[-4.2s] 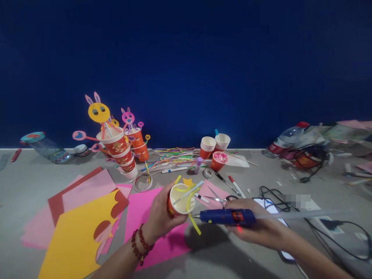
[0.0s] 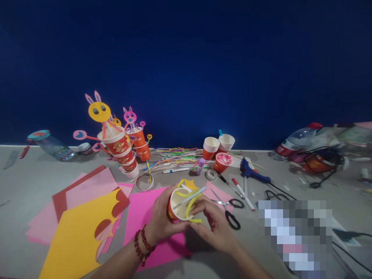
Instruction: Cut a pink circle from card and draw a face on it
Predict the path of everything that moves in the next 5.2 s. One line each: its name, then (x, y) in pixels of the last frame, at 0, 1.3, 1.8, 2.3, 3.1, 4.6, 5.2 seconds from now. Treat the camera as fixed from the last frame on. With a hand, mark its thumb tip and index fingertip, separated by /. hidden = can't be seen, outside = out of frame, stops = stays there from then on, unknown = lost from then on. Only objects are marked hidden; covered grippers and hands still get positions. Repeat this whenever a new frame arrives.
red paper cup with straw and yellow strips: (180, 206) (180, 207) (168, 218) (165, 215) (163, 216) (155, 209) (159, 213)
left hand: (189, 221)/(177, 188) (189, 223)/(178, 189) (157, 194)/(185, 205) (159, 195)/(172, 217) (154, 195)/(175, 207) (146, 191)/(166, 202) (150, 192)/(170, 211)
right hand: (192, 223)/(193, 218) (204, 235)/(194, 209) (205, 200)/(197, 192) (188, 204)/(187, 200) (187, 203)/(186, 205) (166, 187)/(163, 181) (160, 195)/(163, 192)

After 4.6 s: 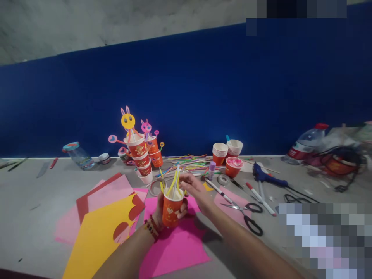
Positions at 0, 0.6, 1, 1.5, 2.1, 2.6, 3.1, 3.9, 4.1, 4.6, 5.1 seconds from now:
left hand: (163, 190)/(182, 201) (167, 191)/(187, 209) (168, 191)/(187, 206) (166, 190)/(186, 205) (167, 191)/(187, 204) (169, 190)/(187, 206) (169, 191)/(190, 206) (170, 192)/(190, 206) (169, 192)/(190, 207) (169, 194)/(192, 207) (169, 194)/(191, 211)
right hand: (182, 183)/(179, 180) (177, 191)/(179, 191) (180, 188)/(181, 188) (181, 190)/(181, 185) (180, 190)/(180, 185) (179, 190)/(181, 187) (179, 187)/(182, 189) (180, 188)/(180, 188) (181, 184)/(183, 188) (183, 182)/(179, 188) (184, 191)/(178, 190)

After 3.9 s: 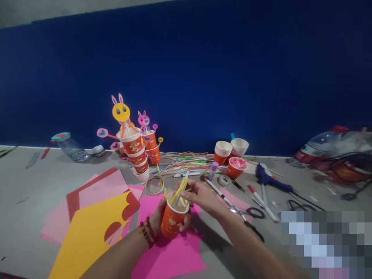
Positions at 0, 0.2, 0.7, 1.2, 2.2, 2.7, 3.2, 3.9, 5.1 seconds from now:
right hand: (178, 192)/(178, 190) (180, 189)/(181, 191) (183, 187)/(177, 191) (183, 198)/(175, 193) (183, 191)/(176, 189) stops

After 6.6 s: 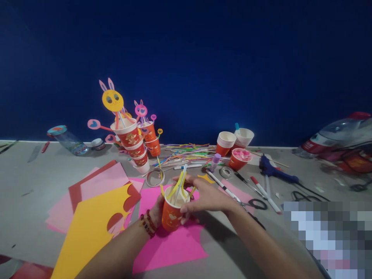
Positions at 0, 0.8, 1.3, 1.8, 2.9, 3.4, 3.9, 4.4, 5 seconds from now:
red paper cup with straw and yellow strips: (174, 208) (174, 209) (174, 208) (173, 209) (174, 209) (174, 209) (174, 210) (175, 211) (186, 212)
left hand: (162, 192)/(184, 206) (161, 191)/(188, 202) (161, 190)/(188, 203) (159, 192)/(188, 202) (160, 192)/(186, 202) (160, 193)/(187, 202) (158, 192)/(188, 202) (164, 195)/(188, 206) (191, 233)/(185, 192)
right hand: (180, 215)/(172, 184) (180, 214)/(174, 188) (179, 213)/(172, 184) (180, 215)/(171, 184) (180, 216)/(173, 190) (180, 217)/(173, 190) (180, 217)/(171, 185) (186, 224)/(177, 178) (194, 235)/(198, 186)

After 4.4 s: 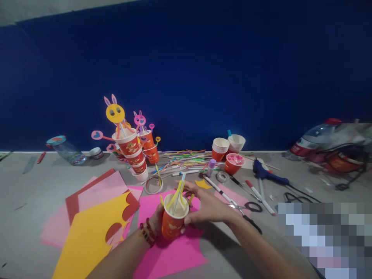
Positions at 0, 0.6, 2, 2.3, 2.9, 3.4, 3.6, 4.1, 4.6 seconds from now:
red paper cup with straw and yellow strips: (174, 217) (185, 217) stops
left hand: (163, 202)/(186, 212) (190, 238)/(183, 197) (194, 245)/(184, 198) (193, 244)/(183, 198) (195, 241)/(184, 199) (195, 239)/(184, 199) (194, 239)/(184, 199) (196, 240)/(180, 195) (197, 238)/(183, 199)
right hand: (185, 229)/(175, 184) (193, 239)/(195, 191) (201, 235)/(194, 233) (201, 234)/(195, 232) (201, 234)/(195, 230) (202, 232)/(195, 227) stops

